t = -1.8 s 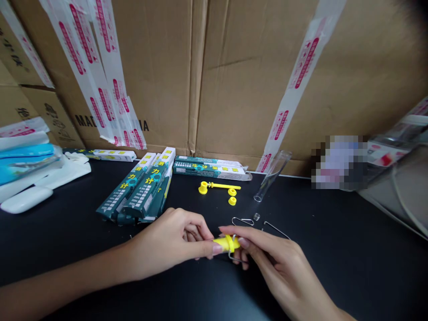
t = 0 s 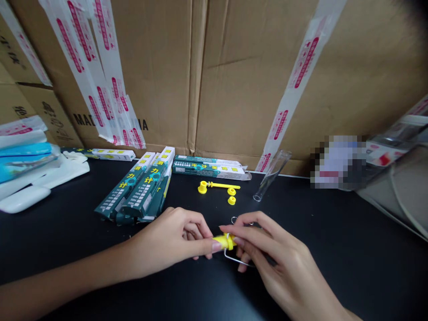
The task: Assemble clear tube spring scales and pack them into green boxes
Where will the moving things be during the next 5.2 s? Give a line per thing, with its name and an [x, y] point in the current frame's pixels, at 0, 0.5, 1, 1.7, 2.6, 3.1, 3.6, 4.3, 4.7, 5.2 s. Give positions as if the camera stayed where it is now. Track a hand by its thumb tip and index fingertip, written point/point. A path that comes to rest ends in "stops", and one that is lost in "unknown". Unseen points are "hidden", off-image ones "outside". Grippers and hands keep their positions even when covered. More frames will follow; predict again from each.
clear tube spring scale with yellow caps: [218, 243] [217, 243] [212, 248] [215, 256] [210, 260] [211, 260] [212, 261] [213, 257] [214, 256] [212, 247]
U-shaped metal wire handle: [239, 261] [238, 260] [237, 264] [230, 263] [238, 258] [237, 261] [237, 269] [240, 253] [238, 250] [236, 241]
left hand: [227, 247]/[212, 250] [224, 251]/[210, 249] [226, 257]/[211, 249] [206, 257]/[211, 265] [224, 285]/[212, 262] [215, 274]/[213, 262] [219, 278]/[213, 266] [221, 268]/[216, 263] [213, 259]/[216, 264] [218, 256]/[220, 248]
right hand: [245, 236]/[219, 234] [262, 263]/[228, 232] [256, 267]/[228, 238] [243, 261]/[233, 273] [249, 267]/[236, 281] [243, 267]/[242, 297] [243, 255]/[251, 291] [238, 239]/[244, 273] [237, 237]/[241, 270] [237, 239]/[238, 257]

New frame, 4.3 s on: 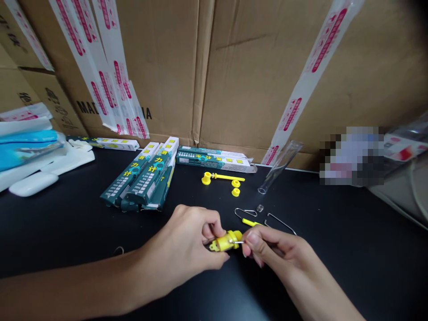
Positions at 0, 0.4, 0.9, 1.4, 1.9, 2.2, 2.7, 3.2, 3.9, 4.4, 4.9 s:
clear tube spring scale with yellow caps: [215, 245] [216, 244] [214, 235] [217, 234] [222, 235] [223, 235] [221, 228] [207, 233] [226, 234] [225, 223] [223, 226]
U-shaped metal wire handle: [242, 242] [240, 239] [239, 230] [244, 236] [246, 239] [245, 238] [252, 234] [254, 238] [254, 245] [272, 221] [276, 226]
left hand: [223, 256]/[218, 250] [215, 247]/[218, 252] [220, 244]/[223, 237] [219, 240]/[231, 234] [226, 241]/[233, 233] [225, 239]/[229, 228] [227, 235]/[222, 224] [230, 242]/[233, 222] [229, 237]/[231, 228] [225, 229]/[220, 224] [212, 223]/[213, 234]
right hand: [241, 229]/[246, 261] [240, 226]/[243, 258] [240, 229]/[241, 246] [231, 240]/[226, 227] [232, 237]/[224, 232] [234, 236]/[222, 229] [230, 242]/[227, 214] [237, 238]/[230, 223] [242, 242]/[228, 229] [272, 214]/[258, 226] [277, 203]/[245, 213]

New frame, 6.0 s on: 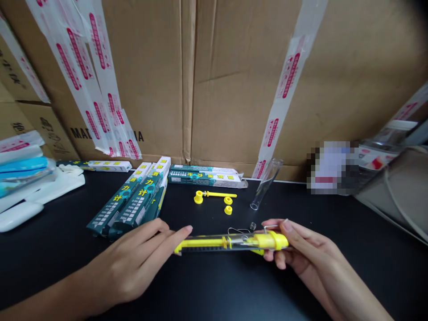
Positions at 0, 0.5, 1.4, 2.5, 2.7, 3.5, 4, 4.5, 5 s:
clear tube spring scale with yellow caps: [227, 242] [228, 234] [232, 232] [235, 224] [229, 233] [226, 242] [228, 249] [232, 253] [238, 261]
U-shaped metal wire handle: [278, 228] [280, 241] [281, 220] [286, 215] [277, 221] [280, 219] [280, 219] [264, 234] [262, 236]
left hand: [160, 250]/[190, 228] [168, 231]/[184, 208] [179, 246]/[194, 229] [138, 228]/[159, 230] [146, 239]/[172, 235] [177, 259]/[173, 259] [170, 268]/[167, 266] [173, 257]/[167, 264] [173, 256]/[164, 263]
right hand: [276, 219]/[259, 227] [278, 218]/[261, 221] [289, 210]/[263, 209] [287, 207]/[274, 210] [278, 211]/[263, 213] [267, 225]/[256, 210] [270, 225]/[256, 212] [262, 238]/[243, 224] unknown

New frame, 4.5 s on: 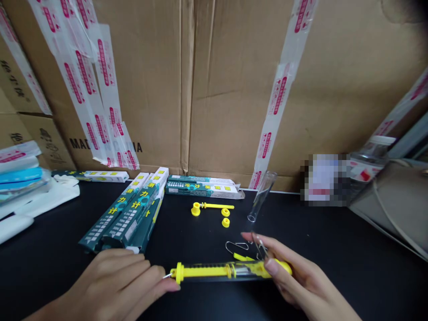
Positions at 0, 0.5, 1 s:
clear tube spring scale with yellow caps: [231, 270] [236, 279] [237, 263]

